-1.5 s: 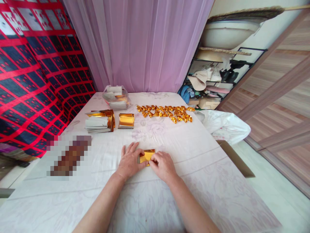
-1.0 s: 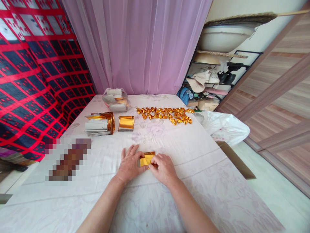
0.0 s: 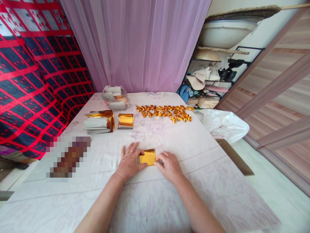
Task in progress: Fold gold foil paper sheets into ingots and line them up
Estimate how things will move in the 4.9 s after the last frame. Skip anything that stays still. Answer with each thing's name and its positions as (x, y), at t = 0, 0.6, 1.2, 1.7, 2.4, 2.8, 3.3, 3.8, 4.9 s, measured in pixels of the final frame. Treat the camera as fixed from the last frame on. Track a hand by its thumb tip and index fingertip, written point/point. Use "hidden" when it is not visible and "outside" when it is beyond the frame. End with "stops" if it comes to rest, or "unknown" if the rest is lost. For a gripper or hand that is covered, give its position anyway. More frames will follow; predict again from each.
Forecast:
right hand: (157, 162)/(157, 162) (151, 161)/(149, 163) (152, 163)/(151, 165) (161, 162)/(157, 163) (154, 161)/(152, 163) (154, 162)/(152, 164) (154, 162)/(152, 164) (150, 164)/(150, 166) (154, 178)/(152, 163)

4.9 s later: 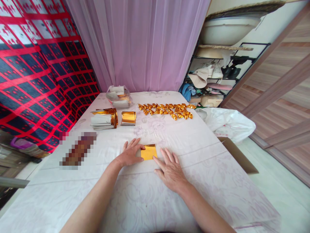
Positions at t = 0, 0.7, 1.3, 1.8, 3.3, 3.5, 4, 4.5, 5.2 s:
left hand: (141, 160)/(143, 151) (145, 171)/(147, 158) (142, 157)/(144, 156) (144, 159)/(146, 150) (143, 156)/(148, 151) (146, 164)/(149, 158) (149, 163)/(151, 157) (149, 165)/(150, 158) (146, 164)/(147, 160)
right hand: (155, 170)/(153, 157) (156, 169)/(154, 158) (146, 163)/(144, 150) (156, 164)/(154, 150) (155, 172)/(152, 154) (154, 173)/(152, 155) (153, 171)/(149, 155) (155, 172)/(152, 156) (156, 171)/(152, 156)

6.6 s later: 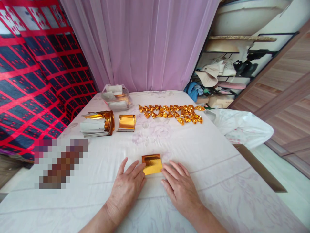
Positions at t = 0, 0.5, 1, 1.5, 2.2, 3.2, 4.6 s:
left hand: (144, 175)/(146, 176) (145, 171)/(148, 171) (147, 172)/(149, 170) (147, 170)/(148, 169) (144, 170)/(145, 172) (145, 169)/(143, 172) (162, 195)/(157, 174)
right hand: (164, 179)/(160, 171) (162, 174)/(162, 175) (160, 172)/(158, 169) (161, 169)/(159, 169) (162, 166)/(163, 168) stops

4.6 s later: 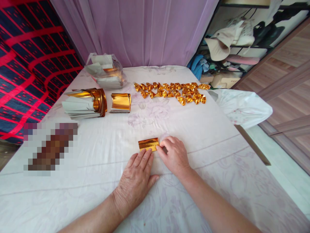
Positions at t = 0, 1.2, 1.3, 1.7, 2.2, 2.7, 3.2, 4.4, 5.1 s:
right hand: (159, 145)/(161, 149) (159, 145)/(161, 147) (159, 146)/(161, 148) (156, 147)/(160, 147) (158, 147)/(160, 146) (164, 145)/(162, 147) (157, 147)/(154, 149) stops

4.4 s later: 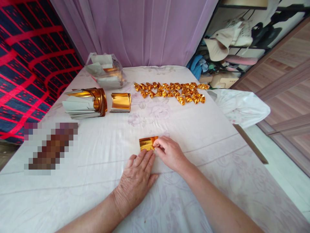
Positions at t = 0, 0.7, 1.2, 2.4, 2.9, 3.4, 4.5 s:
left hand: (157, 173)/(155, 156) (155, 173)/(150, 156) (150, 170)/(145, 156) (150, 167)/(146, 152) (150, 168)/(146, 152) (147, 167)/(144, 152) (145, 166)/(145, 153)
right hand: (158, 148)/(154, 148) (158, 148)/(155, 149) (158, 148)/(155, 149) (161, 146)/(156, 148) (154, 154)/(150, 153) (158, 153)/(155, 153) (158, 154)/(155, 153)

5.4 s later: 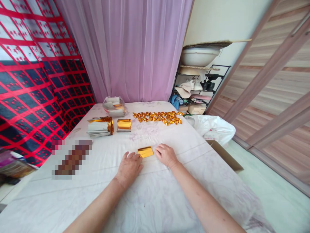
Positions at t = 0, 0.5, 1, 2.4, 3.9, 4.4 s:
left hand: (141, 163)/(143, 160) (140, 165)/(142, 157) (138, 166)/(141, 157) (136, 169)/(142, 157) stops
right hand: (157, 150)/(156, 154) (160, 158)/(157, 153) (154, 150)/(150, 150) (149, 156)/(147, 157) (153, 156)/(153, 156) (146, 156)/(146, 158)

